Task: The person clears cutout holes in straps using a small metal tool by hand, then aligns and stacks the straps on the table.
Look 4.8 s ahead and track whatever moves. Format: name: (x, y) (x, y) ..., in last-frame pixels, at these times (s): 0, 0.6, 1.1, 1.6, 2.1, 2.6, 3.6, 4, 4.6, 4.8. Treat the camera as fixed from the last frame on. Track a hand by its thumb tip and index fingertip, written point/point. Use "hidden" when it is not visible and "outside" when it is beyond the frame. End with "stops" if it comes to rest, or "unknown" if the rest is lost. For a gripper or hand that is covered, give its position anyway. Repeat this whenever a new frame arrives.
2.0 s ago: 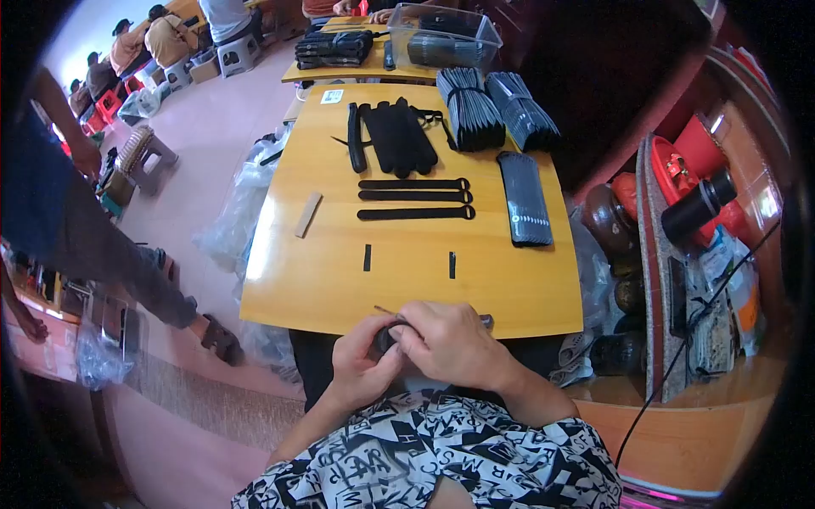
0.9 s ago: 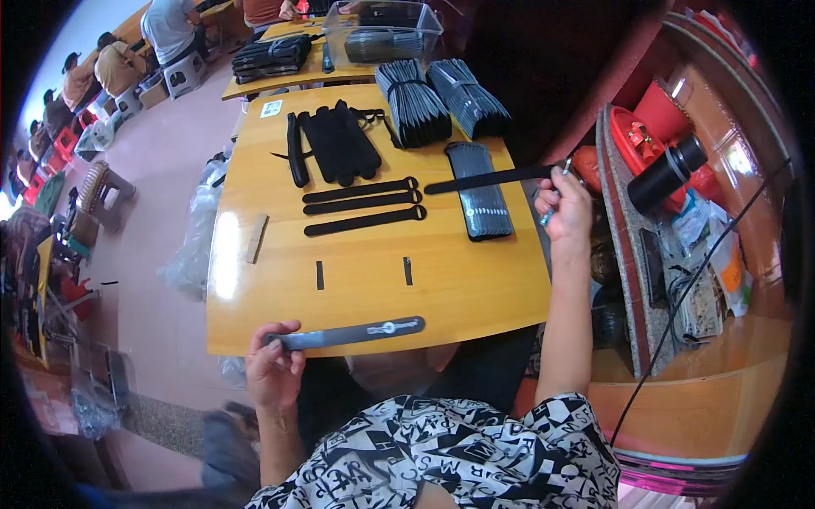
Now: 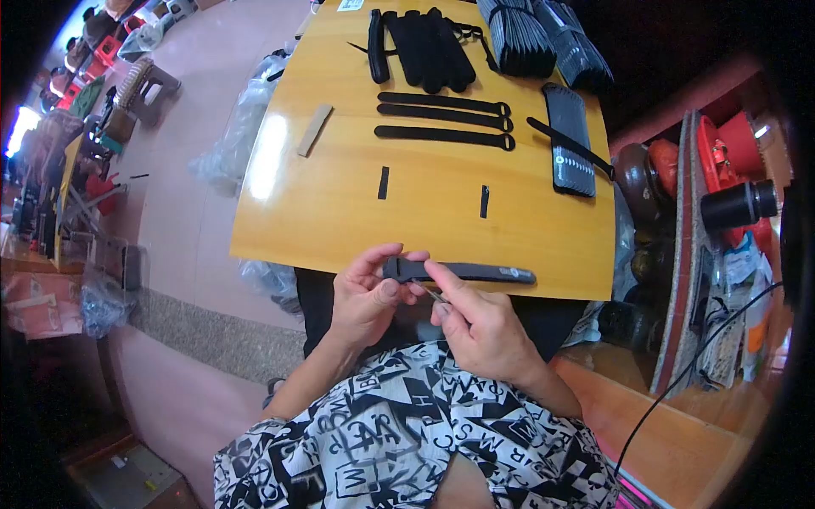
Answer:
small metal pick tool: (434, 295) (416, 297) (417, 297) (422, 306) (428, 321) (430, 307) (460, 289) hidden hidden hidden
thin stack of gray straps: (458, 271) (456, 281) (457, 281) (460, 276) (457, 260) (467, 271) (418, 283) (406, 278) (386, 269) (387, 274)
left hand: (390, 283)/(399, 248) (383, 288)/(394, 260) (385, 288)/(396, 261) (397, 300)/(401, 265) (413, 307)/(409, 276) (424, 309)/(417, 269) (400, 291)/(385, 253) (412, 293)/(411, 266) (299, 243)/(313, 230) (372, 302)/(373, 281)
right hand: (447, 312)/(436, 260) (431, 319)/(415, 267) (432, 317)/(415, 270) (432, 320)/(413, 278) (433, 330)/(417, 279) (436, 325)/(415, 296) (430, 329)/(453, 305) (424, 296)/(433, 293) (447, 304)/(479, 294) (358, 321)/(413, 311)

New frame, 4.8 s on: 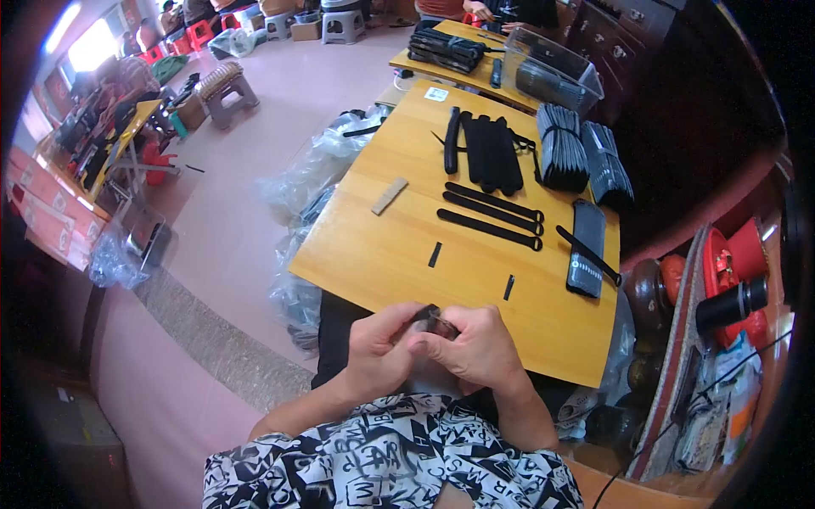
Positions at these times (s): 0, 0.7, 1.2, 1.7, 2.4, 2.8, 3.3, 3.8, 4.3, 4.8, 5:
small metal pick tool: hidden hidden hidden hidden (616, 367) (619, 372) (616, 387) (613, 404) hidden hidden hidden
thin stack of gray straps: (430, 318) (377, 256) (341, 234) (357, 225) stops
black and gray logo strap: hidden (564, 319) (572, 370) (555, 357) (581, 353) (565, 360) (539, 386) (558, 415) (546, 406) (504, 370) (518, 348)
left hand: (425, 327)/(428, 313) (299, 235)/(310, 237) (328, 175)/(331, 176) (376, 165)/(375, 150) outside/(613, 461) (587, 507)/(607, 481) outside outside (483, 413)/(520, 379) outside (462, 114)/(449, 101)
right hand: (413, 336)/(449, 343) (665, 339)/(649, 348) (650, 353)/(637, 353) (615, 351)/(609, 345) (604, 361)/(592, 372) (610, 365)/(594, 377) (609, 391)/(605, 370) (596, 397)/(581, 400) (515, 408)/(525, 410) (518, 377)/(526, 386) (522, 363)/(525, 382)

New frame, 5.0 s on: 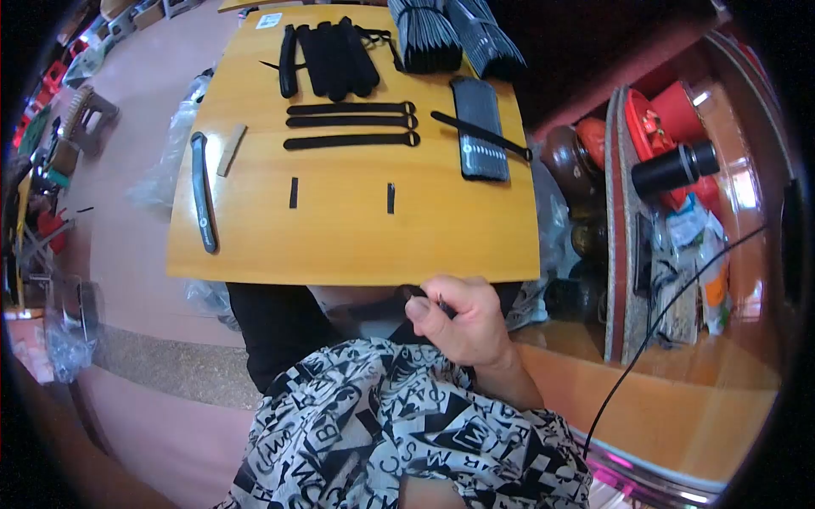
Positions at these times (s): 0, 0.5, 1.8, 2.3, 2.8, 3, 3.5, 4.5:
small metal pick tool: hidden hidden (416, 220) (424, 186) (415, 171) (416, 171) (438, 145) (503, 75)
black and gray logo strap: (372, 309) (352, 274) (320, 224) (335, 199) (347, 186) stops
left hand: (239, 30)/(237, 22) (210, 123)/(194, 110) (267, 206)/(256, 185) (266, 191)/(269, 199) (282, 181)/(272, 185) (278, 177)/(269, 179) (211, 470)/(253, 468) (358, 219)/(374, 186)
right hand: (411, 304)/(428, 322) (389, 255)/(405, 262) (400, 236)/(389, 242) (409, 195)/(409, 206) (412, 178)/(424, 186) (413, 179)/(427, 184) (448, 120)/(460, 116) (504, 86)/(511, 88)

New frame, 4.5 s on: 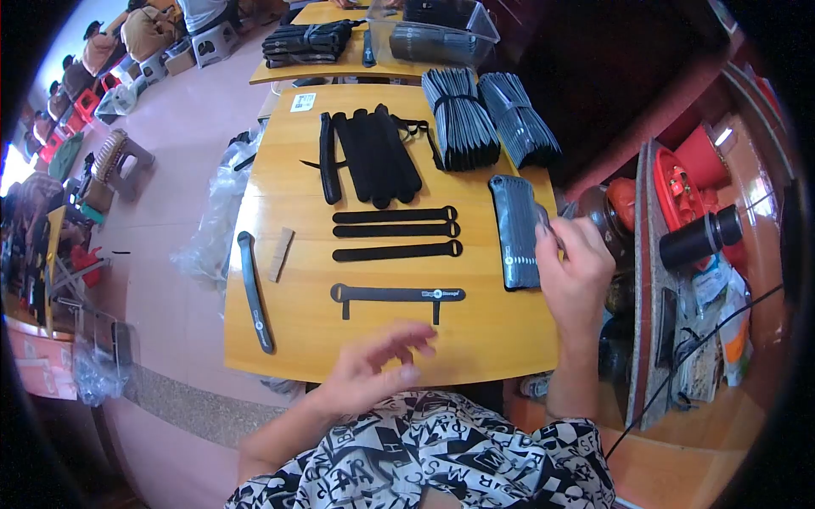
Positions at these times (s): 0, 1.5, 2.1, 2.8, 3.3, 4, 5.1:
small metal pick tool: (545, 221) (483, 296) (481, 293) (478, 290) (472, 285) hidden (489, 326)
black and gray logo strap: (397, 252) (397, 252) (397, 252) (397, 252) (397, 252) (400, 259) (402, 335)
left hand: (416, 373)/(427, 337) (332, 297)/(324, 292) (334, 297)/(324, 293) (335, 293)/(326, 290) (331, 294)/(330, 290) (315, 308)/(312, 300) (343, 326)/(336, 321)
right hand: (546, 233)/(551, 236) (466, 298)/(470, 305) (464, 296)/(469, 303) (464, 295)/(470, 300) (461, 296)/(473, 292) (397, 267)/(392, 256) (470, 339)/(459, 336)

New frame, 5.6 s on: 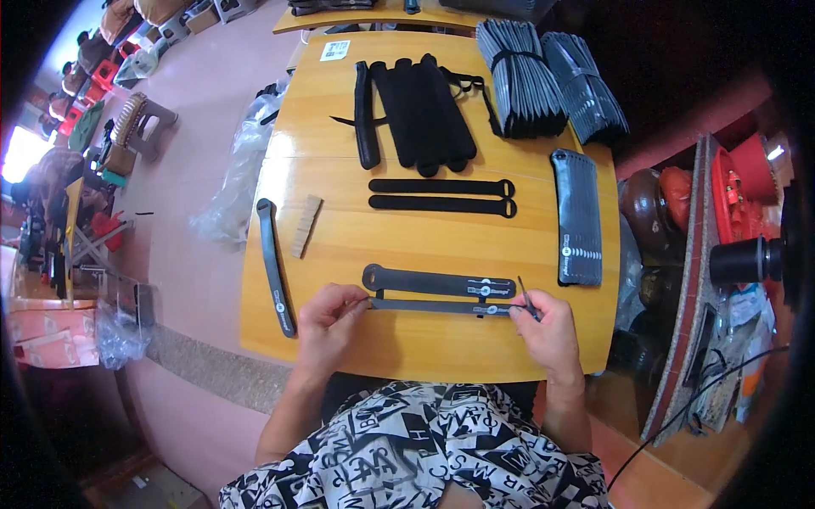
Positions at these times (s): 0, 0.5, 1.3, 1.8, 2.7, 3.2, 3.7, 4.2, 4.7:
small metal pick tool: (527, 300) (530, 289) (535, 286) (531, 283) (439, 245) (410, 233) (580, 320) (553, 319) (536, 296)
black and gray logo strap: (442, 307) (438, 296) (434, 295) (434, 294) (434, 286) stops
black and gray logo strap: (442, 205) (442, 205) (442, 205) (442, 205) (442, 205) (461, 222) (498, 296) (446, 322) (437, 298)
left hand: (362, 303)/(362, 298) (365, 286)/(362, 281) (364, 281)/(361, 278) (364, 280)/(361, 278) outside outside (422, 344)/(435, 326) (364, 324)/(365, 314) (363, 293)/(362, 292)
right hand: (513, 312)/(514, 309) (511, 296)/(513, 295) (511, 293)/(515, 292) (509, 292)/(517, 292) (444, 250)/(445, 240) (437, 229)/(433, 223) (540, 295)/(532, 288) (525, 318)/(523, 325) (514, 298)/(517, 307)

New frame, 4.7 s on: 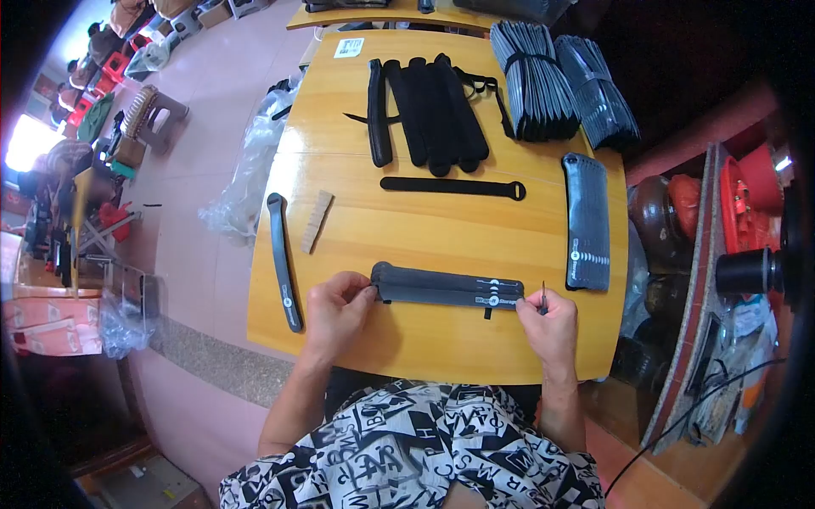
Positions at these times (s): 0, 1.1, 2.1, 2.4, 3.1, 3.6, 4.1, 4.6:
small metal pick tool: (544, 299) (529, 295) (514, 299) (530, 294) (529, 291) (544, 302) (516, 325) (532, 314)
black and gray logo strap: (452, 186) (452, 186) (452, 186) (452, 186) (452, 186) (483, 179) (419, 290) (444, 307)
left hand: (371, 290)/(371, 290) (371, 285)/(369, 286) (374, 284)/(365, 286) (370, 287)/(356, 290) (403, 230)/(408, 208) (424, 210)/(429, 205) (411, 304)/(410, 287) (364, 301)/(363, 300)
right hand: (522, 300)/(525, 309) (519, 303)/(527, 308) (518, 303)/(526, 307) (525, 304)/(540, 310) (516, 290)/(520, 295) (524, 303)/(526, 302) (494, 331)/(490, 325) (516, 323)/(513, 322)

